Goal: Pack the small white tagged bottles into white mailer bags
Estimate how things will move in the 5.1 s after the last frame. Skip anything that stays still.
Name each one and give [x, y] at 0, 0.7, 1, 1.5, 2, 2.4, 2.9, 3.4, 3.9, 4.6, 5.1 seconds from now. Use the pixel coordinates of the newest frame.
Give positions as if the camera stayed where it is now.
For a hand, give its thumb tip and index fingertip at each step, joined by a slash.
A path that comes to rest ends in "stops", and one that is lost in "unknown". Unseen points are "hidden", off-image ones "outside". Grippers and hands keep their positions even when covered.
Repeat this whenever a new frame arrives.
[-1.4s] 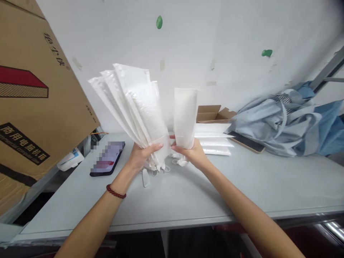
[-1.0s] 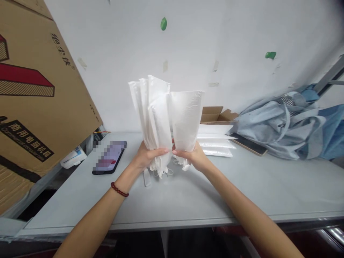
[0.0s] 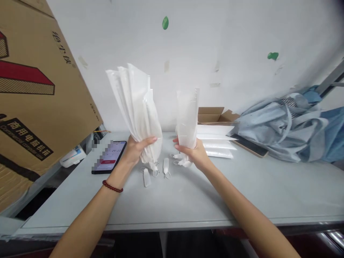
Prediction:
bunch of white mailer bags: [138, 115] [163, 129] [157, 122] [158, 105] [139, 117] [135, 114] [153, 120] [144, 118] [155, 120] [136, 112] [157, 120]
small bunch of white mailer bags: [187, 123] [177, 133] [174, 134] [166, 134] [187, 123] [185, 130] [168, 136] [168, 129] hidden hidden hidden
left hand: [152, 134]/[148, 127] [169, 144]/[165, 135] [166, 142]/[166, 138] [171, 153]/[171, 140] [155, 138]/[152, 130] [155, 137]/[153, 131] [170, 145]/[168, 135] [164, 141]/[162, 133] [168, 145]/[162, 134] [152, 136]/[146, 125] [167, 149]/[166, 136]
right hand: [177, 147]/[177, 142] [172, 148]/[173, 143] [171, 151]/[173, 144] [167, 157]/[166, 150] [175, 148]/[177, 143] [178, 142]/[180, 131] [160, 174]/[162, 135] [168, 154]/[182, 125] [165, 165]/[172, 131] [158, 168]/[172, 131] [159, 164]/[165, 134]

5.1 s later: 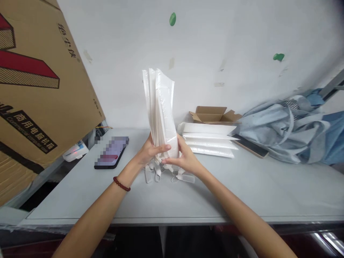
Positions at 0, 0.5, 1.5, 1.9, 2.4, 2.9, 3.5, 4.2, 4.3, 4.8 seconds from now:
bunch of white mailer bags: [162, 117] [170, 112] [166, 115] [153, 114] [177, 141] [185, 122] [171, 144] [170, 151] [169, 148] [150, 125]
left hand: [171, 146]/[170, 134] [167, 138]/[163, 129] [167, 135]/[165, 130] [158, 129]/[157, 124] [171, 148]/[171, 140] [165, 139]/[163, 133] [146, 148]/[147, 139] [140, 159]/[146, 147] [144, 153]/[147, 142] [139, 132]/[136, 128]
right hand: [163, 161]/[169, 131] [180, 139]/[182, 127] [179, 142]/[178, 145] [178, 141]/[181, 138] [182, 139]/[182, 133] [201, 126]/[197, 123] [199, 149]/[194, 132] [198, 161]/[190, 147] [195, 156]/[189, 144] [204, 134]/[206, 122]

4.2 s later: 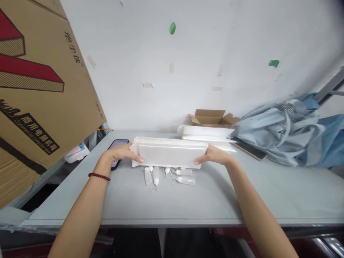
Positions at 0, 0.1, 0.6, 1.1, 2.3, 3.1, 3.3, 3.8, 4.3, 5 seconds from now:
bunch of white mailer bags: [169, 153] [168, 150] [150, 127] [165, 133] [161, 134] stops
stack of white mailer bags: [209, 137] [209, 137] [209, 137] [211, 141] [222, 147] [194, 118] [178, 121] [199, 135] [196, 133] [168, 123]
left hand: [140, 161]/[146, 149] [144, 155]/[147, 144] [139, 135]/[136, 130] [152, 136]/[150, 134] [200, 151]/[208, 141] [179, 139]/[174, 131] [176, 140]/[169, 132] [189, 155]/[179, 140] [191, 154]/[177, 127] [170, 138]/[162, 127]
right hand: [196, 163]/[189, 149] [193, 158]/[188, 146] [203, 136]/[205, 125] [211, 132]/[206, 130] [222, 135]/[217, 139] [272, 131]/[276, 117] [198, 134]/[206, 121] [190, 145]/[185, 133] [182, 148]/[182, 133] [194, 139]/[196, 130]

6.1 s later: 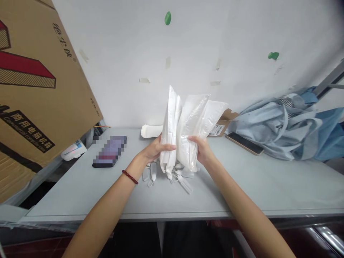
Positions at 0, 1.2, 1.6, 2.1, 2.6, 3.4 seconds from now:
stack of white mailer bags: [171, 129] [147, 111] [141, 114] [172, 127] [170, 121] [168, 118]
small bunch of white mailer bags: [197, 129] [198, 126] [195, 126] [192, 129] [202, 122] [191, 127]
left hand: [177, 147]/[176, 128] [157, 128]/[151, 118] [159, 128]/[154, 120] [174, 135]/[174, 128] [175, 139]/[171, 128] [182, 149]/[182, 134]
right hand: [188, 138]/[188, 127] [189, 134]/[191, 133] [188, 135]/[190, 133] [183, 139]/[184, 135] [186, 137]/[189, 135] [181, 138]/[183, 136]

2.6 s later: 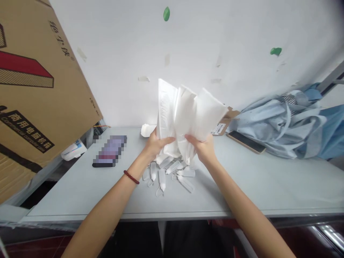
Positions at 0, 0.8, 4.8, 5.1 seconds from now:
stack of white mailer bags: [169, 120] [168, 117] [158, 107] [155, 105]
small bunch of white mailer bags: [202, 120] [191, 126] hidden hidden
left hand: [175, 138]/[170, 127] [182, 149]/[182, 133] [164, 111]/[162, 108] [164, 105]/[162, 105]

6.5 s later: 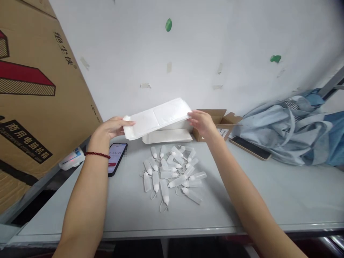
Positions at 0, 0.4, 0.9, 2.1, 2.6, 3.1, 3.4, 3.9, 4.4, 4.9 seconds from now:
stack of white mailer bags: [158, 119] [160, 133] [167, 131] stops
pile of small white tagged bottles: [172, 174] [172, 174] [172, 174] [172, 174] [172, 174] [172, 174] [172, 174] [172, 174] [172, 174] [179, 168]
small open cardboard box: [216, 125] [216, 125] [216, 125] [216, 125] [214, 126] [209, 126] stops
left hand: [138, 125]/[136, 122] [145, 131]/[140, 130] [148, 144]/[148, 129] [152, 143]/[146, 128] unknown
right hand: [189, 114]/[191, 113] [181, 137]/[185, 136] [187, 139]/[188, 133] [189, 138]/[191, 133] [200, 125]/[197, 125] [193, 124]/[190, 127] [191, 124]/[192, 122] [188, 124]/[189, 124] [195, 197]/[196, 161] [181, 212]/[189, 163]

